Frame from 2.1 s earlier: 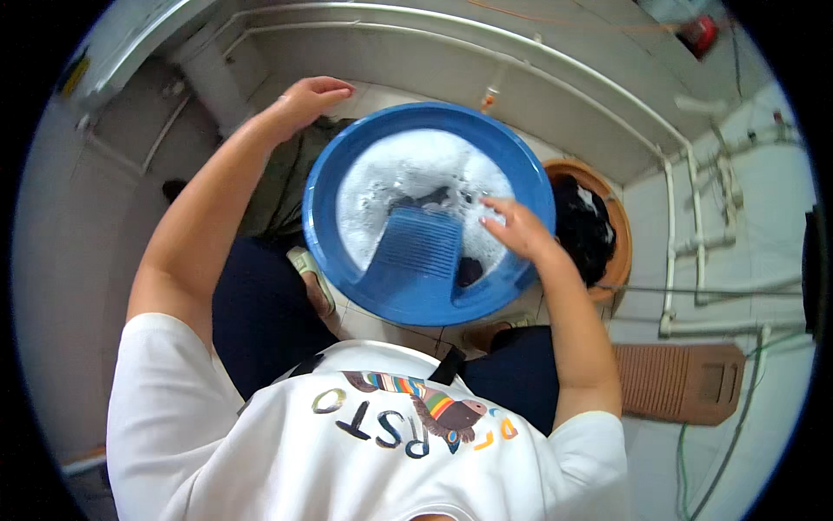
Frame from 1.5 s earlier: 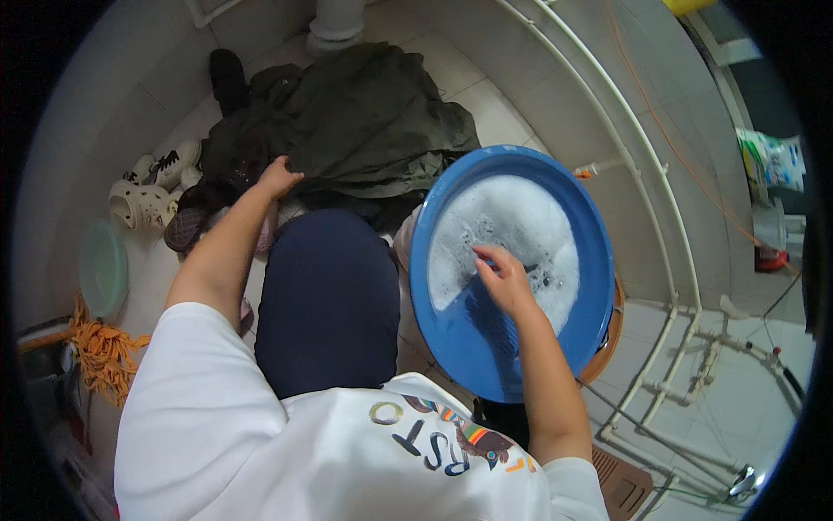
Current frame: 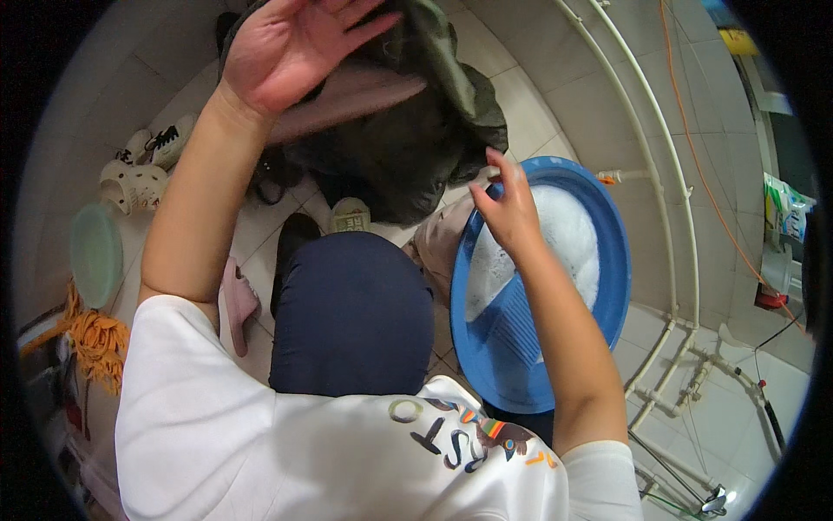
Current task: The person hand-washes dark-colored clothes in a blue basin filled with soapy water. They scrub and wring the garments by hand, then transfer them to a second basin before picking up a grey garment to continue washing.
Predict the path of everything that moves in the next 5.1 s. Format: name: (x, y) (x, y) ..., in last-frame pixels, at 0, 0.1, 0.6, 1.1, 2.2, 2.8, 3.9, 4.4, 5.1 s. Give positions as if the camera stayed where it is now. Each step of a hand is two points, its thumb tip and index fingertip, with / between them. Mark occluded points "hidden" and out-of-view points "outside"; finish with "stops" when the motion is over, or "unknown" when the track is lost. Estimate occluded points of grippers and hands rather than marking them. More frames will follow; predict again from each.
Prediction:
dark olive green garment: (397, 111) (406, 87) (344, 53) (254, 140) (298, 134) stops
grey garment: hidden hidden hidden (426, 108) (428, 97) (654, 189) (568, 276) (548, 248) (542, 252)
pink slipper: (345, 102) (343, 148) (340, 198) stops
left hand: outside outside (296, 89)/(298, 48) (182, 185)/(166, 188) (372, 97)/(368, 81) unknown
right hand: (474, 188)/(494, 154) (457, 153)/(496, 111) (305, 75)/(277, 62) (511, 199)/(499, 195) (518, 265)/(510, 261) (550, 310)/(546, 299) (578, 316)/(606, 296) (551, 283)/(560, 263) (553, 284)/(566, 269)

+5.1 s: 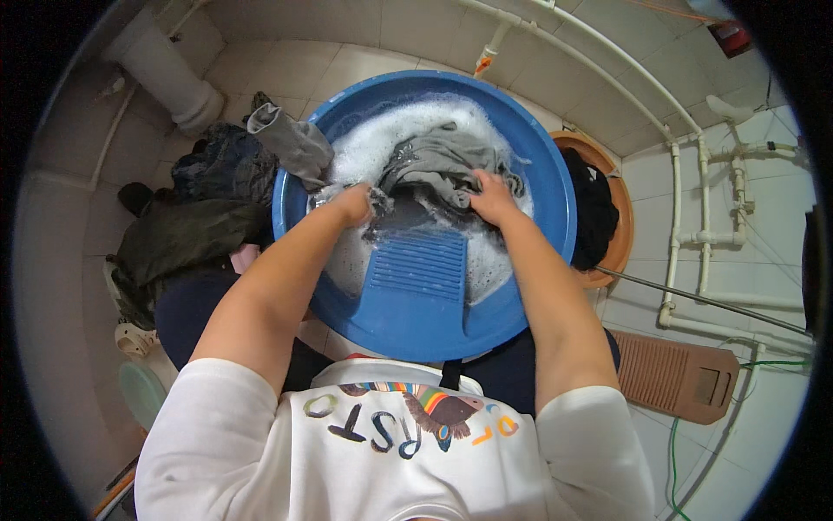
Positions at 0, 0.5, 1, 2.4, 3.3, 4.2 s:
grey garment: (423, 176) (451, 208) (514, 214) (418, 190) (418, 224) (422, 185)
left hand: (370, 214)/(366, 199) (358, 186)/(345, 178) (402, 207)/(404, 188) (373, 201)/(376, 197) (409, 248)/(418, 211) (398, 166)/(395, 183)
right hand: (464, 195)/(473, 172) (537, 164)/(533, 153) (644, 168)/(629, 149) (463, 171)/(465, 171) (424, 266)/(437, 260) (449, 160)/(460, 153)

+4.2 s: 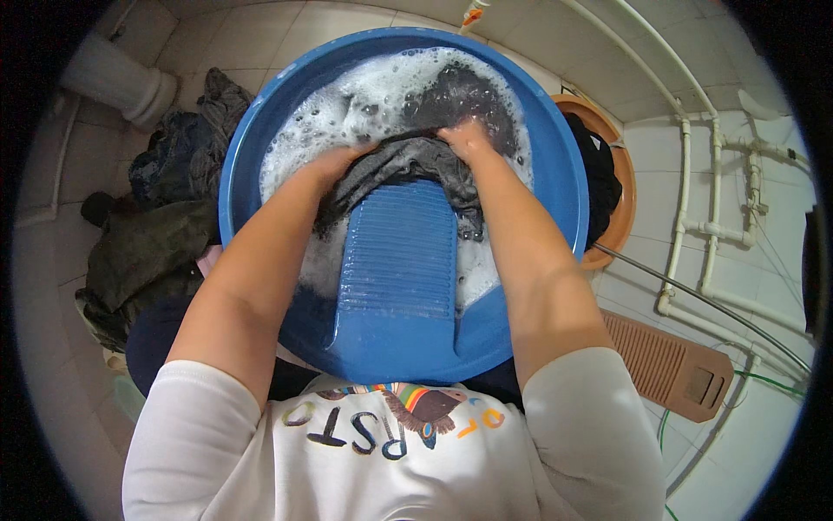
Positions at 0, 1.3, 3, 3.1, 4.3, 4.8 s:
grey garment: (404, 163) (433, 250) (419, 186) (416, 185) (433, 198) (416, 197)
left hand: (373, 142)/(372, 159) (360, 177)/(386, 182) (355, 203)/(327, 178) (354, 207)/(329, 183) (382, 165)/(403, 173) (339, 147)/(369, 167)
right hand: (436, 131)/(448, 121) (374, 291)/(374, 260) (473, 210)/(479, 196) (475, 229)/(481, 218) (444, 167)/(445, 147) (399, 231)/(409, 207)

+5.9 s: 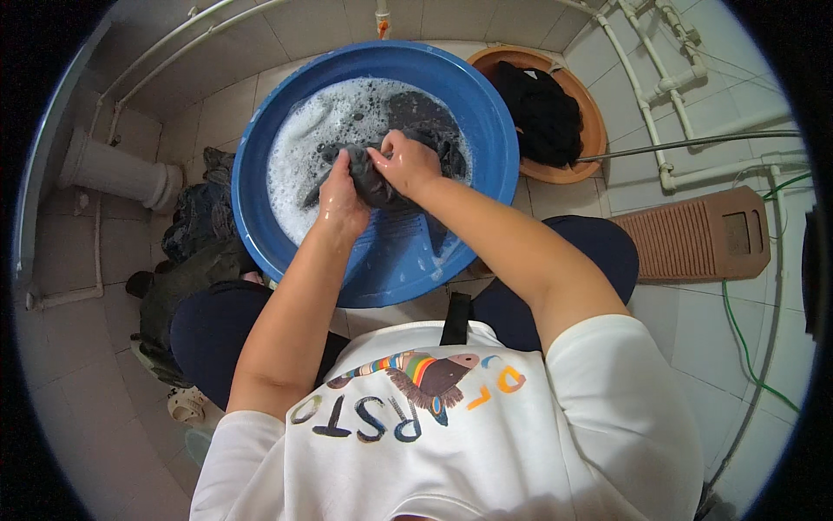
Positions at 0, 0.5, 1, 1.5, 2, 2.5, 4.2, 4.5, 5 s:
grey garment: (391, 176) (385, 177) (389, 167) (392, 168) (364, 177) (376, 163) (381, 165) (386, 163) (384, 171)
left hand: (340, 150)/(363, 148) (305, 172)/(332, 163) (338, 175)/(358, 172) (346, 174)/(365, 177) (301, 163)/(315, 159) (348, 167)/(361, 165) (316, 166)/(328, 158) (348, 161)/(368, 160) (352, 169)/(375, 163)
right hand: (364, 154)/(382, 163) (353, 186)/(353, 166) (334, 201)/(344, 200) (346, 196)/(357, 199) (381, 217)/(384, 196) (340, 202)/(350, 196) (331, 213)/(315, 181) (345, 187)/(355, 178) (349, 166)/(364, 167)

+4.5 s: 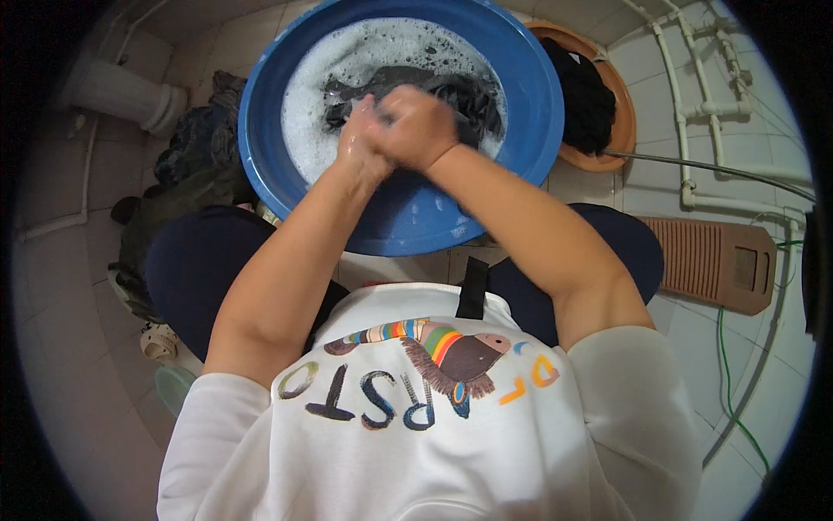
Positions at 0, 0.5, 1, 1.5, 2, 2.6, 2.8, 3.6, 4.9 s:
grey garment: (416, 104) (413, 113) (403, 98) (392, 97) (398, 113) (392, 108) (425, 112) (395, 110) (406, 107)
left hand: (372, 96)/(395, 98) (376, 105)/(402, 103) (335, 37)/(356, 37) (319, 66)/(322, 47) (390, 77)/(414, 90) (372, 81)/(402, 98) (415, 77)/(410, 74) (393, 89)/(407, 93) (359, 78)/(389, 83)
right hand: (368, 121)/(380, 113) (376, 99)/(392, 103) (408, 78)/(401, 72) (421, 104)/(414, 87) (402, 81)/(410, 95) (383, 89)/(395, 98) (432, 49)/(441, 65) (408, 78)/(414, 98) (393, 75)/(403, 79)

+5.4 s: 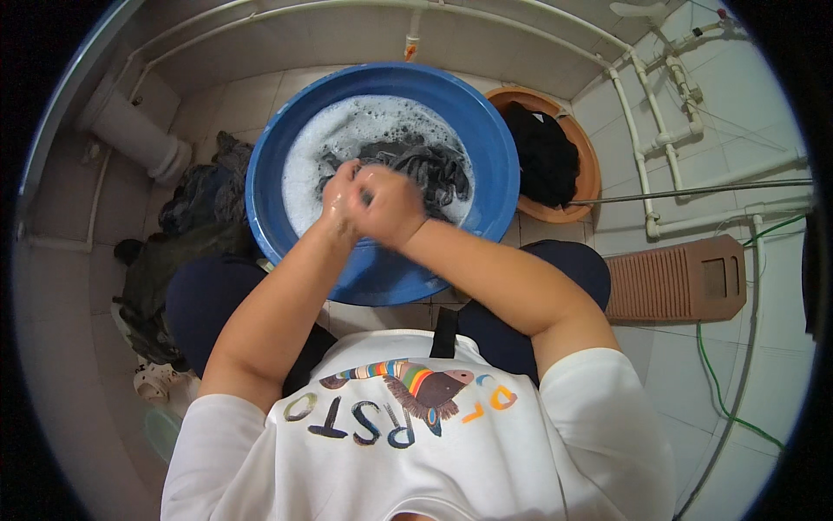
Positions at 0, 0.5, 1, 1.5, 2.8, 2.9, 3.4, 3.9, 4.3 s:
grey garment: (410, 176) (390, 193) (400, 186) (405, 177) (399, 179) (391, 184) (401, 189) (379, 167) (385, 194)
left hand: (352, 159)/(368, 164) (363, 140)/(375, 130) (342, 163)/(366, 161) (354, 156)/(378, 169) (358, 159)/(381, 164) (351, 168)/(374, 171) (392, 180)/(390, 158) (320, 130)/(355, 135) (372, 162)/(390, 166)
right hand: (351, 190)/(357, 188) (398, 147)/(399, 151) (332, 238)/(333, 215) (358, 183)/(371, 191) (354, 191)/(365, 187) (351, 196)/(359, 189) (399, 124)/(397, 139) (407, 146)/(393, 125) (379, 157)/(394, 160)

